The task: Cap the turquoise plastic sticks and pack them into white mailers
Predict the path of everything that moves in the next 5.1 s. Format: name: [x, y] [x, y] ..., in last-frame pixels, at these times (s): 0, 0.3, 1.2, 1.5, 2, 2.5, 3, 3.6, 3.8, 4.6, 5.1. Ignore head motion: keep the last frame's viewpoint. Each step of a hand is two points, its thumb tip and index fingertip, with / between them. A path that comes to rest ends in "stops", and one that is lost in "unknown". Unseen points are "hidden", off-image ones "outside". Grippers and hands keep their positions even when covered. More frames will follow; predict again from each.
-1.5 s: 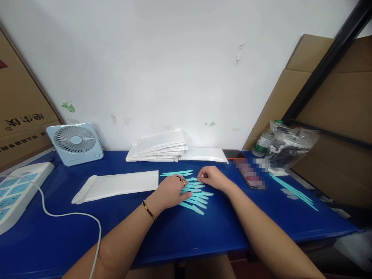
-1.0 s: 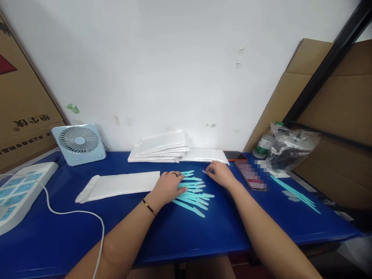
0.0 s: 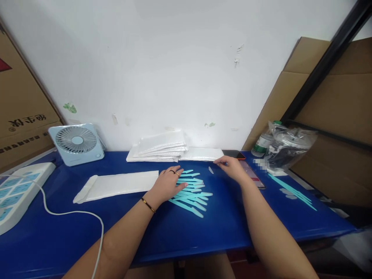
white padded mailer: [118, 185] [118, 185] [118, 185] [118, 185] [118, 185] [118, 185] [116, 186] [157, 187] [152, 198] [170, 188] [169, 180]
bunch of turquoise plastic sticks: [191, 193] [191, 193] [191, 193] [192, 191] [189, 190] [188, 176] [194, 171] [208, 160] [206, 162] [200, 185] [201, 177]
small clear plastic cap: [211, 170] [204, 170] [195, 174] hidden hidden hidden hidden hidden hidden hidden hidden
left hand: [188, 184]/[185, 171] [188, 185]/[183, 173] [191, 186]/[187, 176] [189, 202]/[188, 172] [187, 194]/[183, 190] [170, 159]/[173, 154] [152, 187]/[151, 169] [145, 161]/[134, 139] [143, 194]/[166, 169] [163, 195]/[173, 184] [165, 188]/[170, 178]
right hand: [216, 164]/[213, 164] [208, 170]/[206, 171] [197, 173]/[195, 172] [196, 176]/[194, 170] [195, 197]/[190, 192] [197, 187]/[193, 182] [196, 178]/[199, 178] [206, 168]/[207, 169] [207, 171]/[206, 169] [207, 197]/[205, 193] [212, 178]/[207, 178]

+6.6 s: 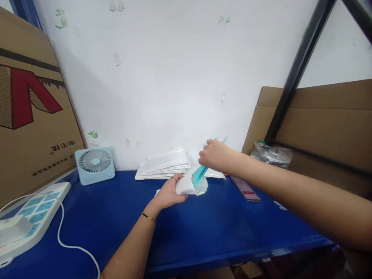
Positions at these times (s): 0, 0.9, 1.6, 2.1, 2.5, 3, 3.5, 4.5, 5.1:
white padded mailer: [185, 184] [174, 191] [166, 188] [168, 190] [167, 187] [170, 181] [160, 158] [169, 157] [169, 157]
white padded mailer: [214, 174] [214, 174] [214, 174] [214, 174] [214, 174] [214, 174] [214, 174] [212, 181] [179, 182]
turquoise plastic stick: hidden [194, 203] [184, 197] [185, 144] hidden hidden hidden hidden hidden
left hand: [187, 196]/[186, 182] [180, 188]/[182, 172] [172, 180]/[171, 169] [174, 188]/[179, 174] [172, 181]/[176, 171] [165, 170]/[161, 163] [149, 169]/[146, 166] [186, 185]/[186, 187] [169, 163]/[168, 160]
right hand: [207, 161]/[209, 165] [198, 168]/[178, 158] [193, 202]/[192, 199] [189, 147]/[190, 142] [181, 167]/[178, 163] [174, 162]/[184, 165] [179, 150]/[181, 154] [222, 180]/[221, 181] [202, 214]/[199, 183]

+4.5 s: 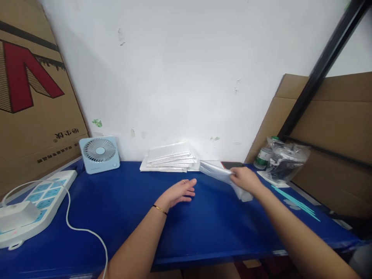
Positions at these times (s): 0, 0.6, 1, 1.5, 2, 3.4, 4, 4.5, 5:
white padded mailer: [224, 177] [192, 177] [184, 167] [165, 154] [124, 189] [131, 186] stops
bunch of turquoise plastic sticks: hidden hidden [215, 199] [186, 197] [190, 200] [201, 203] stops
left hand: [194, 179]/[193, 181] [178, 156]/[176, 152] [175, 138]/[171, 136] [166, 127]/[156, 119] [165, 190]/[161, 167] [193, 187]/[192, 185] [191, 185]/[189, 185] [192, 187]/[189, 188] [196, 184]/[193, 186]
right hand: [231, 176]/[230, 176] [209, 209]/[207, 178] [206, 210]/[204, 179] [193, 210]/[189, 182] [193, 190]/[189, 177] [209, 191]/[209, 189] [208, 187]/[209, 186] [210, 187]/[211, 186] [211, 194]/[211, 192]

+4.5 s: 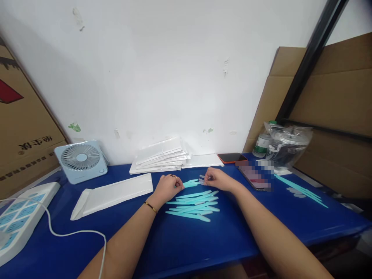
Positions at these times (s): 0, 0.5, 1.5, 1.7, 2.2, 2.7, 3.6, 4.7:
left hand: [184, 187]/[182, 188] [188, 183]/[186, 186] [182, 185]/[185, 184] [179, 176]/[183, 177] [181, 183]/[183, 178] stops
right hand: [204, 184]/[206, 183] [206, 193]/[206, 190] [214, 195]/[213, 192] [209, 188]/[209, 186] [207, 178]/[207, 176] [207, 194]/[209, 191] [206, 194]/[206, 190] [212, 206]/[210, 201]

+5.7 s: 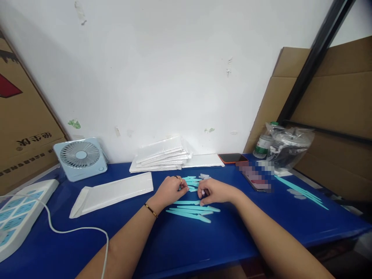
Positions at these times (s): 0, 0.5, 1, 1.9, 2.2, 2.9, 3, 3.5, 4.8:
turquoise plastic stick: [188, 215] [188, 215] [188, 215] [188, 215] [188, 215] [188, 215] [188, 215] [195, 202] [188, 182]
left hand: [189, 188]/[186, 190] [186, 182]/[184, 184] [187, 187]/[187, 177] [188, 191]/[185, 194] [185, 189]/[183, 184] [185, 186]/[182, 188] [183, 184]/[180, 185] [191, 203]/[188, 204] [186, 183]/[185, 186]
right hand: [202, 205]/[202, 199] [204, 182]/[205, 182] [212, 203]/[210, 197] [207, 191]/[209, 190] [208, 177]/[208, 176] [203, 184]/[204, 185] [206, 176]/[206, 178] [203, 183]/[201, 183] [199, 179]/[195, 180]

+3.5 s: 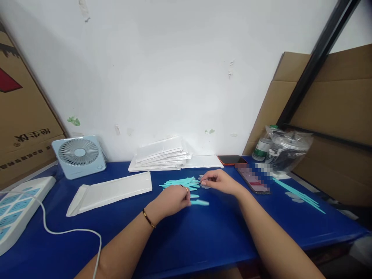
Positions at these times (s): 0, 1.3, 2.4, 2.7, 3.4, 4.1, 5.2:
turquoise plastic stick: [194, 202] [187, 182] [188, 208] stops
turquoise plastic stick: hidden hidden [189, 189] [192, 189] [188, 199] stops
left hand: [190, 203]/[188, 205] [186, 184]/[185, 186] [187, 190]/[186, 190] [190, 192]/[188, 193] [182, 187]/[181, 189] [182, 182]/[181, 183] [180, 185]/[179, 186]
right hand: [203, 183]/[201, 183] [199, 180]/[195, 181] [210, 188]/[206, 188] [204, 190]/[201, 190] [210, 186]/[209, 186] [208, 171]/[206, 170] [213, 182]/[211, 184]

